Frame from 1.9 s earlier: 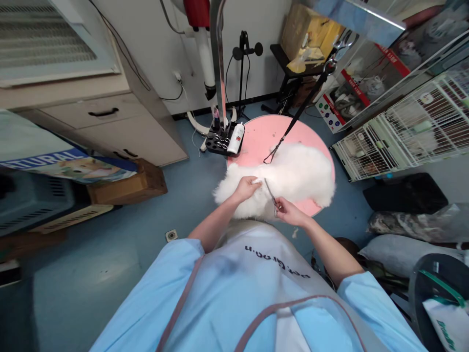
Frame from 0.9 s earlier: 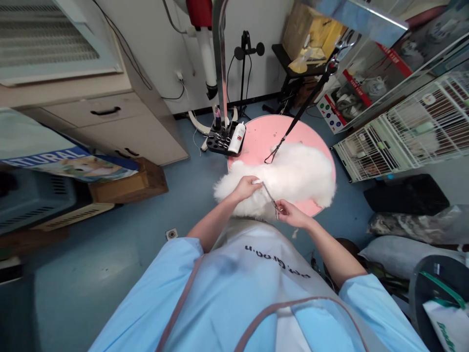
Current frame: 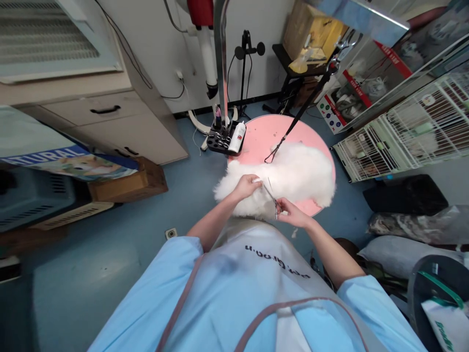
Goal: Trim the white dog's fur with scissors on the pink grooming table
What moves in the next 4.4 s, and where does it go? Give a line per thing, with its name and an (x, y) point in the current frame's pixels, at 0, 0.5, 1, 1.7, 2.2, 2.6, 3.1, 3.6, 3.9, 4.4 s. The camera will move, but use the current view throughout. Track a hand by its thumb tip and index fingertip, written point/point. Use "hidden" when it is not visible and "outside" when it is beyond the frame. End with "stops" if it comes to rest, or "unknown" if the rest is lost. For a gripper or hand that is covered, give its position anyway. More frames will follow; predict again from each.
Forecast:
silver grooming scissors: (272, 198) (273, 195) (272, 197) (275, 197) (276, 197) (277, 197) (274, 198) (274, 198) (277, 196) (270, 178)
right hand: (275, 217)/(276, 209) (276, 214)/(276, 205) (277, 216)/(275, 207) (284, 215)/(281, 207) (285, 215)/(280, 207) (285, 213)/(279, 205) (280, 215)/(277, 206) (282, 214)/(277, 206) (282, 213)/(279, 203) (261, 188)/(264, 191)

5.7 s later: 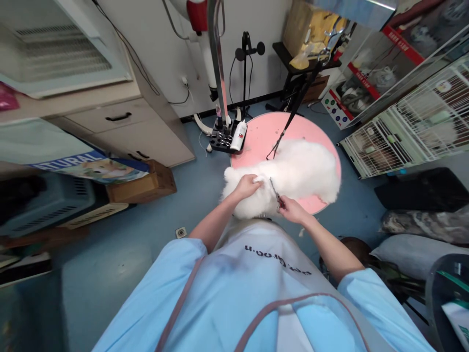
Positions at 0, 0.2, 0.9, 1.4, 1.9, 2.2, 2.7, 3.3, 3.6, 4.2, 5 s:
silver grooming scissors: (276, 194) (274, 194) (279, 193) (279, 192) (280, 192) (283, 193) (282, 189) (278, 187) (280, 185) (280, 182) (277, 181)
right hand: (279, 210)/(278, 206) (279, 210)/(279, 206) (287, 208)/(285, 205) (293, 207)/(290, 205) (295, 206)/(292, 203) (296, 206)/(293, 201) (298, 201)/(295, 200) (292, 199)/(289, 197) (294, 197)/(290, 195) (293, 195)/(290, 193) (289, 195)/(285, 193)

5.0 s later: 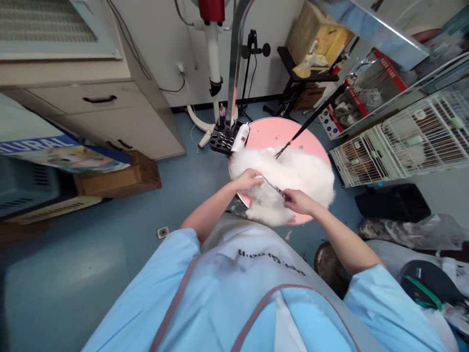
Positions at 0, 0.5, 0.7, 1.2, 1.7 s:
silver grooming scissors: (277, 190) (275, 219) (265, 226) (260, 264) (259, 310)
left hand: (262, 181)/(263, 183) (257, 210)/(258, 206) (257, 216)/(261, 212) (263, 246)/(260, 242) (260, 289)/(259, 278)
right hand: (288, 204)/(284, 202) (285, 237)/(269, 228) (278, 245)/(258, 239) (270, 280)/(254, 273) (273, 330)/(254, 325)

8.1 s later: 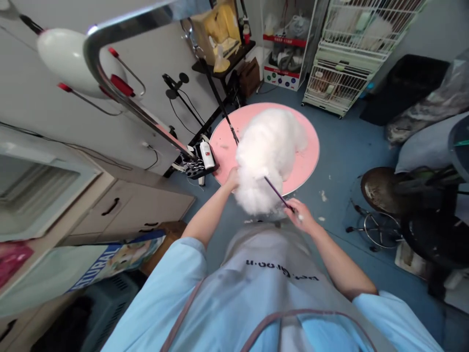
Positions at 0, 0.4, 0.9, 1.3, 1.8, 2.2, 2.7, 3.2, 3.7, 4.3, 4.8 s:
silver grooming scissors: (295, 212) (302, 186) (308, 165) (284, 174) (268, 171) (275, 149) (262, 139) (263, 142) (274, 113) (291, 142) (288, 140)
purple grooming comb: (277, 194) (329, 174) (304, 166) stops
fluffy white dog: hidden (277, 154) (269, 155) (261, 158) (264, 168) (274, 169) (273, 172) (264, 176) (291, 169) (282, 153) (275, 154)
right hand: (282, 215)/(279, 217) (319, 186)/(318, 192) (303, 171)/(302, 175) (282, 177)/(274, 169) (269, 173)/(269, 172) (281, 159)/(285, 151) (270, 161)/(276, 158) (266, 172)/(260, 168) (277, 142)/(281, 140) (278, 167)/(280, 171) (289, 160)/(291, 159)

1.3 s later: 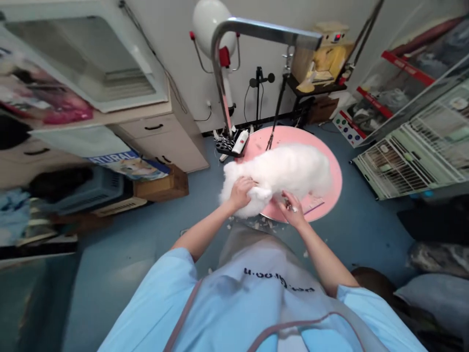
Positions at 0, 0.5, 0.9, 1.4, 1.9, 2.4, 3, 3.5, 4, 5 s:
silver grooming scissors: (284, 202) (272, 190) (290, 178) (286, 162) (285, 164) (310, 150) (308, 182) (307, 179) (299, 197) (290, 194)
fluffy white dog: (277, 176) (271, 185) (278, 192) (276, 193) (266, 191) (289, 201) (294, 185) (289, 181) (277, 187) (262, 187)
left hand: (250, 193)/(257, 187) (260, 189)/(266, 191) (304, 189)/(288, 176) (276, 194)/(276, 193) (258, 186)/(263, 189) (296, 181)/(291, 182) (279, 196)/(278, 200) (293, 199)/(293, 203) (273, 199)/(273, 203) (268, 193)/(268, 196)
right hand: (280, 203)/(280, 193) (272, 191)/(272, 191) (289, 188)/(297, 185) (279, 183)/(286, 184) (269, 189)/(267, 182) (295, 173)/(300, 174) (281, 192)/(281, 197) (295, 194)/(298, 195) (314, 217)/(307, 210) (313, 201)/(309, 199)

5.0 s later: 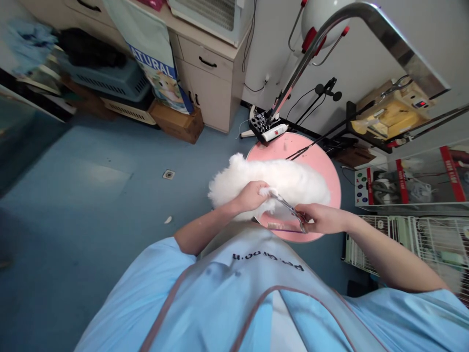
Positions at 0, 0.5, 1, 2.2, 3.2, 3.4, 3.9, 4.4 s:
silver grooming scissors: (290, 208) (286, 203) (287, 201) (289, 200) (291, 180) (294, 181) (281, 200) (284, 203)
right hand: (306, 229)/(304, 224) (302, 223)/(297, 218) (303, 219)/(297, 216) (304, 220)/(298, 217) (271, 193)/(276, 196) (273, 192)/(275, 196) (285, 225)/(280, 217) (294, 223)/(289, 220)

